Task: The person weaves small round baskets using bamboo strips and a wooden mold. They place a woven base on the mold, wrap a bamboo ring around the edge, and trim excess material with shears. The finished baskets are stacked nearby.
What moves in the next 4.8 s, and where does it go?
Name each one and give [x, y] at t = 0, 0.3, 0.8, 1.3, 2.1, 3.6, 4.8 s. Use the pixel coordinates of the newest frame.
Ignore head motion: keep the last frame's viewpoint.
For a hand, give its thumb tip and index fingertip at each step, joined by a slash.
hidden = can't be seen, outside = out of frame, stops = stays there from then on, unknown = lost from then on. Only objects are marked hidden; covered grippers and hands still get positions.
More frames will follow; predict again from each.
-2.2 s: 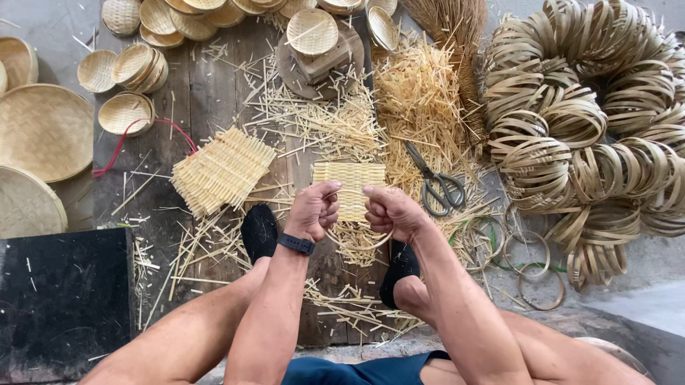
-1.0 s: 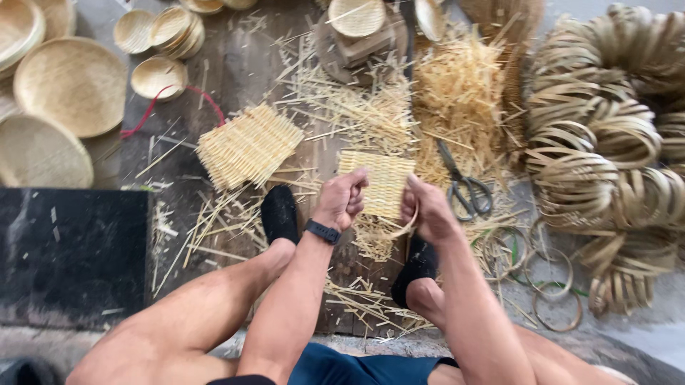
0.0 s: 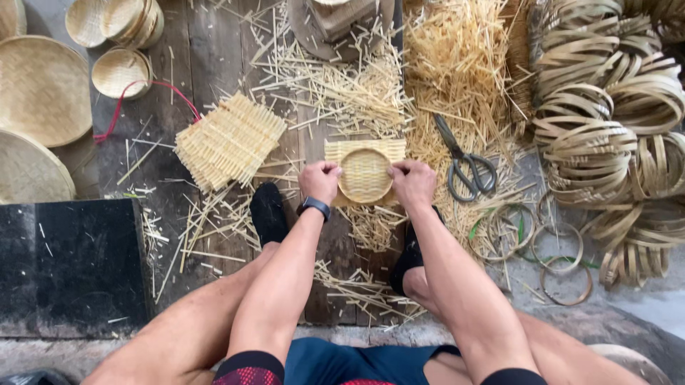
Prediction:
woven bamboo mat: [365, 171] [365, 171] [365, 171] [365, 171] [360, 169] [374, 166] [371, 193]
thin bamboo ring: [365, 175] [363, 173] [364, 174] [361, 172] [363, 176] [372, 178] [364, 193]
left hand: [339, 168]/[335, 166] [338, 164]/[335, 162] [339, 165]/[335, 164] [336, 169]/[333, 160] [340, 171]/[335, 169] [374, 147]/[366, 153] [339, 169]/[335, 174]
right hand: [391, 168]/[395, 164] [388, 169]/[391, 160] [389, 170]/[393, 168] [385, 168]/[391, 165] [389, 172]/[393, 168] [392, 157]/[399, 162] [345, 156]/[361, 160]

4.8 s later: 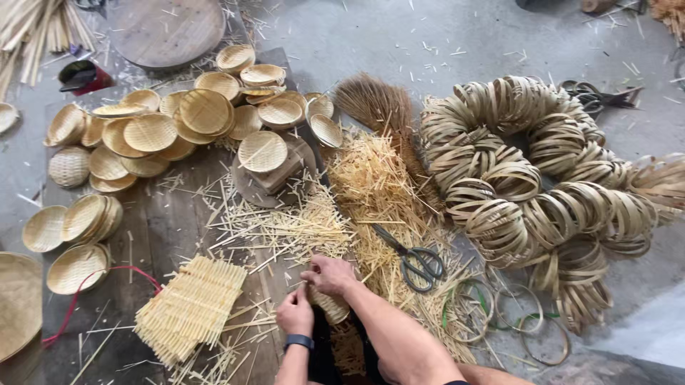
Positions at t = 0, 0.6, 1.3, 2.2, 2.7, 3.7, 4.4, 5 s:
woven bamboo mat: [330, 302] [329, 294] [323, 291] [347, 290] [339, 283] [332, 288] [327, 291] [332, 287]
thin bamboo ring: [329, 302] [329, 293] hidden [340, 290] [337, 290] hidden [340, 295] [342, 295]
round wooden mold with block handle: hidden hidden [324, 298] [341, 291] [337, 291] [340, 295] stops
large metal shears: [410, 257] [410, 257] [397, 258] [377, 283] [383, 277] [386, 277] [377, 279] [384, 278]
left hand: [302, 287]/[300, 293] [324, 282]/[310, 266] [339, 309]/[317, 285] [351, 301]/[331, 282] [340, 306]/[334, 279] [339, 307]/[339, 282] [349, 302]/[331, 285] [348, 306]/[334, 285]
right hand: [301, 276]/[316, 274] [374, 233]/[381, 230] [414, 284]/[422, 264] [387, 296]/[403, 278] [389, 284]/[404, 272] [393, 285]/[407, 270] [394, 277]/[400, 270] [392, 289]/[406, 267]

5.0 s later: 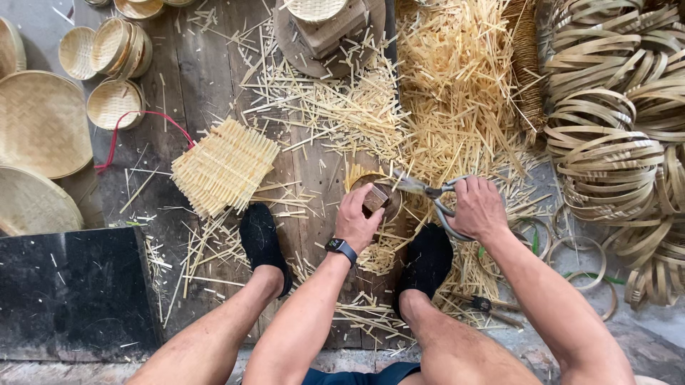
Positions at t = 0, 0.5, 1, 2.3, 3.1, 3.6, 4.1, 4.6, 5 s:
woven bamboo mat: [366, 186] [371, 188] [372, 192] [387, 201] [378, 206] [377, 201] [377, 208] [380, 200] [372, 195]
round wooden mold with block handle: [376, 199] [374, 201] [375, 202] [385, 220] [379, 205] [378, 200] [379, 210] [380, 207] [374, 207]
large metal shears: [431, 194] [428, 195] [427, 191] [460, 173] stops
left hand: [380, 210]/[369, 184] [387, 215]/[375, 187] [383, 212]/[367, 187] [379, 199]/[378, 190] [359, 209]/[364, 213] [364, 214]/[350, 202] [360, 215]/[351, 193] [367, 190]/[369, 188] [360, 184]/[365, 183]
right hand: [436, 207]/[464, 188] [450, 201]/[459, 193] [434, 202]/[458, 189] [403, 212]/[405, 198] [398, 211]/[401, 216] [393, 211]/[395, 211] [400, 206]/[406, 208] [374, 212]/[386, 212] [378, 214]/[387, 212]

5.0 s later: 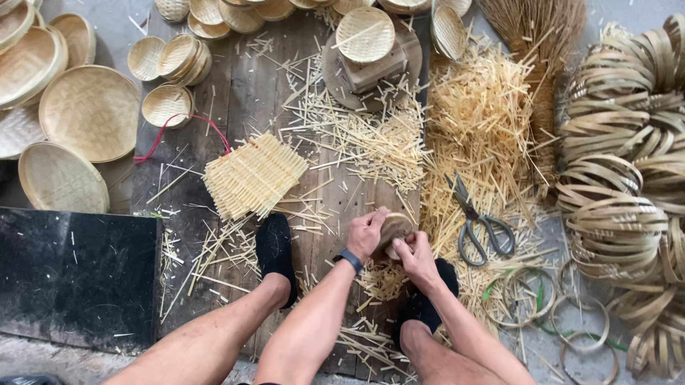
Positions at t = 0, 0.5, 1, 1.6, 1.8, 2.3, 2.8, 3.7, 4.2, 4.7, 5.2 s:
woven bamboo mat: [394, 222] [282, 42] hidden hidden hidden hidden hidden hidden hidden hidden hidden
thin bamboo ring: [394, 221] [282, 42] hidden hidden hidden hidden hidden hidden hidden hidden hidden
round wooden mold with block handle: [394, 234] [420, 244] [391, 226] [387, 221] [387, 221] hidden hidden hidden hidden hidden hidden
woven bamboo mat: [256, 174] [256, 174] [256, 174] [252, 159] [281, 147] [391, 228] [390, 223] [409, 222] stops
thin bamboo ring: [530, 293] [530, 293] [530, 293] [530, 293] [530, 293] [530, 293] [530, 293] [530, 293] [577, 305] [457, 330] [420, 321]
left hand: [385, 210]/[388, 211] [281, 123]/[294, 123] [377, 216]/[373, 208] [259, 179]/[265, 183] [283, 180]/[284, 166] [366, 229]/[348, 207] [361, 220]/[349, 211] [386, 247]/[387, 248] [439, 268]/[438, 267] [426, 241]/[425, 264] [377, 214]/[396, 268]
right hand: [397, 241]/[406, 241] [434, 242]/[427, 240] [409, 224]/[404, 221] [417, 229]/[410, 229] [429, 226]/[418, 224] [411, 229]/[415, 225] [408, 226]/[416, 227] [540, 269]/[546, 269] [587, 292]/[593, 293] [457, 278]/[455, 273] [389, 266]/[403, 266]

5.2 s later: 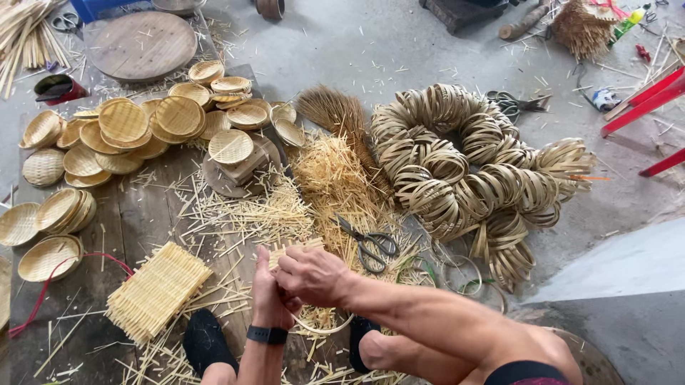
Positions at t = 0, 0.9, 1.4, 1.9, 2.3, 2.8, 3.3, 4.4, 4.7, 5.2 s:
woven bamboo mat: [291, 255] [291, 255] [291, 255] [291, 255] [291, 255] [291, 255] [297, 266] [312, 257] [321, 257] [322, 256]
thin bamboo ring: [321, 306] [304, 272] [306, 275] [292, 269] [296, 280] [297, 276] [302, 277] [311, 264] [319, 264] [320, 263]
left hand: [259, 248]/[286, 275] [268, 254]/[270, 267] [263, 252]/[269, 264] [261, 268]/[267, 269] [275, 284]/[271, 285] [276, 280]/[270, 280] [283, 283]/[275, 280] [292, 264]/[282, 256] [310, 244]/[309, 240] [310, 240]/[308, 240]
right hand: [283, 281]/[291, 275] [301, 238]/[300, 258] [307, 230]/[305, 251] [307, 255]/[308, 253] [313, 265]/[314, 262] [315, 260]/[315, 258] [322, 260]/[324, 258] [326, 253]/[333, 254] [316, 278]/[323, 292] [313, 275]/[317, 279]

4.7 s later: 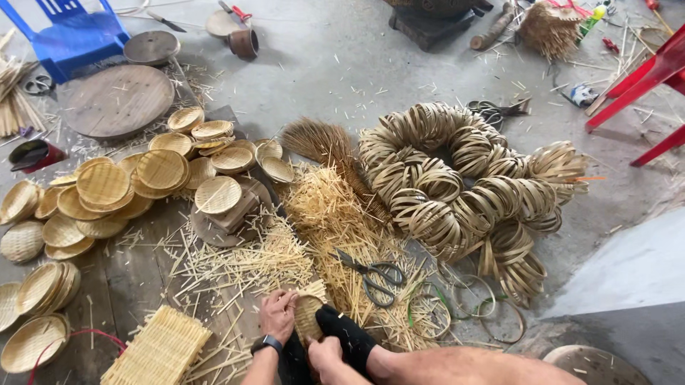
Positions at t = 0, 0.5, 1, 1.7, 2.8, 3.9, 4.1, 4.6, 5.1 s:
large metal shears: [369, 274] [369, 274] [369, 274] [369, 274] [368, 286] [340, 300] [341, 299] [337, 302] [333, 302]
woven bamboo mat: [308, 313] [309, 312] [305, 319] [304, 309] [300, 308] [303, 304] [294, 304] stops
left hand: [295, 298]/[295, 293] [295, 293]/[294, 293] [294, 294]/[294, 297] [294, 297]/[287, 284] [304, 330]/[297, 305] [300, 329]/[302, 303] [309, 322]/[297, 304] stops
right hand: [306, 335]/[314, 351] [302, 333]/[307, 336] [307, 296]/[313, 298] [332, 261]/[342, 270] [389, 305]/[386, 284] [353, 305]/[366, 294] [355, 300]/[365, 289] [347, 307]/[359, 292] [345, 305]/[358, 292]

